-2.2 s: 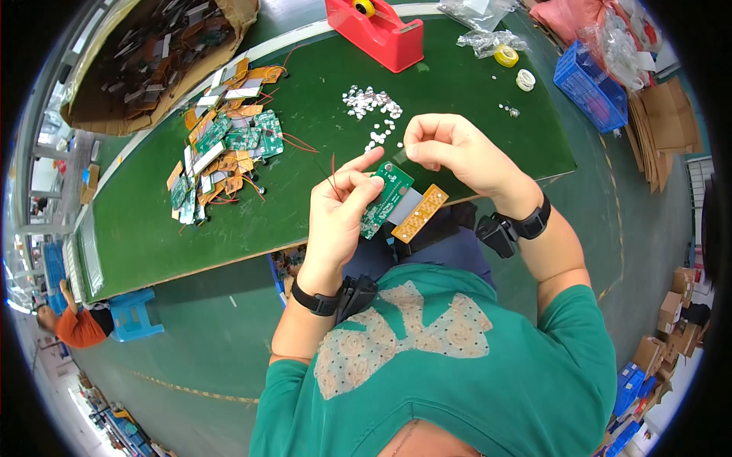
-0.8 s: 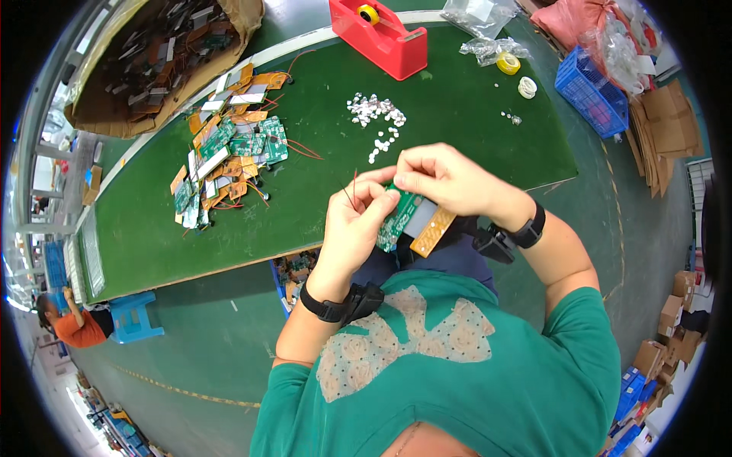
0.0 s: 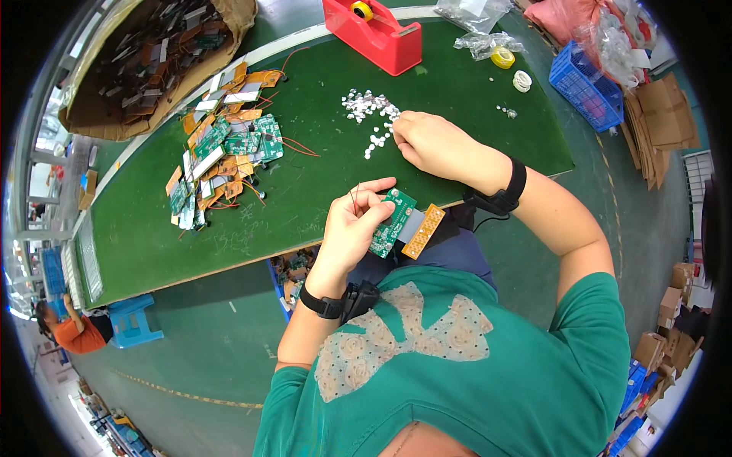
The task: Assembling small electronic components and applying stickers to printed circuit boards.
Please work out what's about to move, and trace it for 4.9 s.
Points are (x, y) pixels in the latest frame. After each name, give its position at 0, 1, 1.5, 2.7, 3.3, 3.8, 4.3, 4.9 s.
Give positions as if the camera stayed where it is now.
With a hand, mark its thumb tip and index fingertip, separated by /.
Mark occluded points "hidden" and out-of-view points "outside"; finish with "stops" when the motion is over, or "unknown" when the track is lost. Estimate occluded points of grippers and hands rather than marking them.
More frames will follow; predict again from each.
green circuit board with ribbon cable and orange strip: (401, 225) (386, 183) (389, 180) (408, 185) (396, 183) (393, 184) (391, 195) (393, 198)
small silver metal dome: (398, 144) (395, 165) hidden hidden hidden hidden hidden hidden
left hand: (390, 207)/(382, 223) (372, 177)/(378, 189) (382, 180)/(382, 187) (395, 175)/(401, 160) (386, 172)/(390, 167) (379, 171)/(377, 194) (375, 181)/(380, 199) (375, 183)/(380, 201)
right hand: (402, 144)/(402, 139) (403, 172)/(409, 170) (404, 166)/(410, 164) (407, 166)/(413, 168) (393, 160)/(396, 165) (419, 97)/(418, 112) (395, 25)/(401, 30) (411, 32)/(425, 12)

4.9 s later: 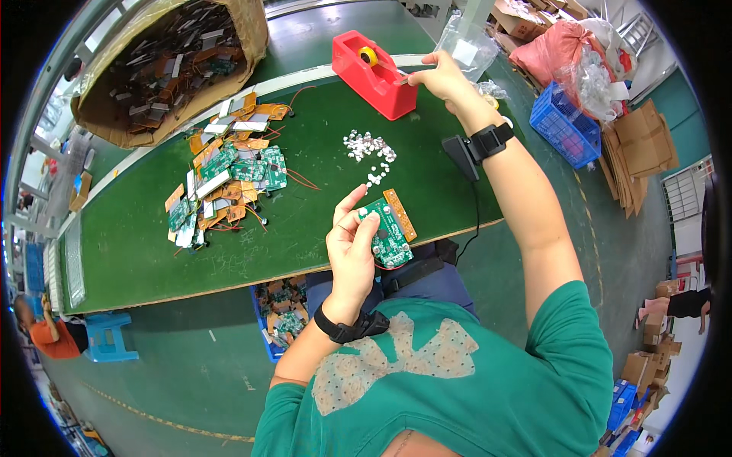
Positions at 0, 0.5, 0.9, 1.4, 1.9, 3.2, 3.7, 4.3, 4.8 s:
green circuit board with ribbon cable and orange strip: (388, 231) (390, 233) (398, 246) (390, 247) (377, 228) (377, 229) (351, 222) (350, 227) (366, 210)
piece of clear tape: (406, 79) (392, 147) (393, 187) (390, 185) (383, 206) hidden hidden hidden hidden
left hand: (373, 217)/(376, 234) (377, 217)/(388, 212) (393, 225)/(401, 231) (384, 226)/(396, 221) (367, 213)/(371, 210) (365, 210)/(370, 204) (333, 210)/(339, 215) (329, 218)/(337, 227) (349, 209)/(357, 216)
right hand: (409, 81)/(421, 62) (401, 141)/(395, 118) (403, 186)/(385, 157) (398, 183)/(397, 189) (389, 207)/(394, 209) (370, 196)/(375, 209) (572, 285)/(539, 285) (519, 196)/(504, 207) (388, 190)/(392, 201)

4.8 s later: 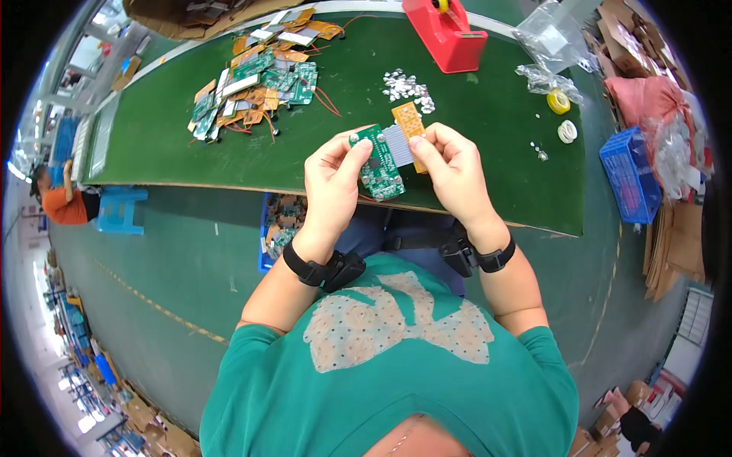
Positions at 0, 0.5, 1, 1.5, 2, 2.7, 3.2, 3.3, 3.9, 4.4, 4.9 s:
green circuit board with ribbon cable and orange strip: (388, 154) (247, 199) (255, 246) hidden hidden hidden hidden hidden hidden hidden hidden
green circuit board with ribbon cable and orange strip: hidden hidden hidden hidden (239, 87) (329, 122) (351, 105) (353, 108) (382, 73) (389, 80) (379, 87)
green circuit board with ribbon cable and orange strip: hidden hidden hidden hidden hidden (285, 108) (297, 119) (294, 121) (285, 124) (297, 137) (327, 159)
left hand: (363, 146)/(370, 156) (229, 215)/(237, 210) (230, 252)/(231, 263) (243, 113)/(228, 91) (214, 90)/(216, 85) (257, 111)/(307, 95) (294, 131)/(298, 112) (286, 129)/(289, 109) (281, 122)/(284, 107) (289, 127)/(290, 108) (328, 145)/(337, 126)
right hand: (411, 140)/(413, 154) (436, 141)/(437, 140) (439, 141)/(441, 144) (442, 149)/(444, 153) (442, 151)/(443, 154) (364, 116)/(363, 118) (389, 112)/(387, 110) (394, 113)/(393, 111) (410, 99)/(398, 97) (413, 100)/(397, 102) (400, 98)/(378, 98)

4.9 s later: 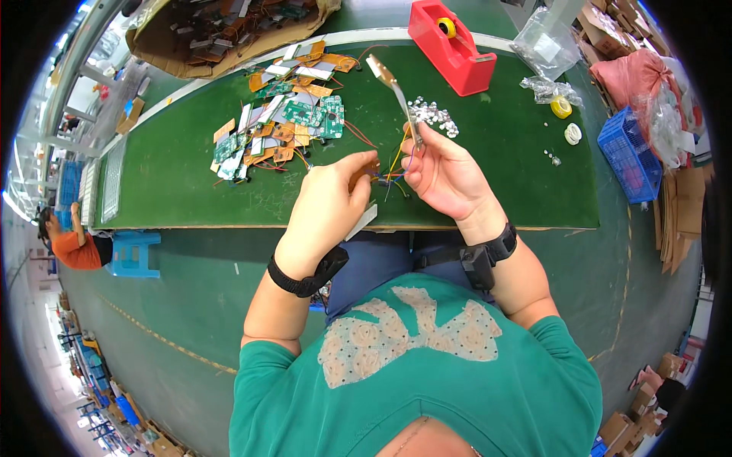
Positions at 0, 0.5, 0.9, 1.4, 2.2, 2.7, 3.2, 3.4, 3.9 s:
green circuit board with ribbon cable and orange strip: (409, 118) (442, 119) (393, 168) (392, 174) (398, 197) (394, 197) (384, 189) stops
green circuit board with ribbon cable and orange strip: (365, 190) (299, 138) (317, 175) stops
left hand: (366, 176)/(371, 157) (312, 179)/(322, 146) (403, 190)/(400, 167) (381, 177)/(396, 163) (405, 205)/(410, 187) (403, 209)/(402, 204) (392, 200)/(391, 192) stops
right hand: (429, 126)/(411, 128) (462, 124)/(449, 129) (436, 165)/(429, 165) (420, 188)/(426, 178) (432, 197)/(432, 209) (457, 192)/(454, 187) (456, 174)/(456, 169) (454, 175)/(453, 171) (473, 181)/(471, 175)

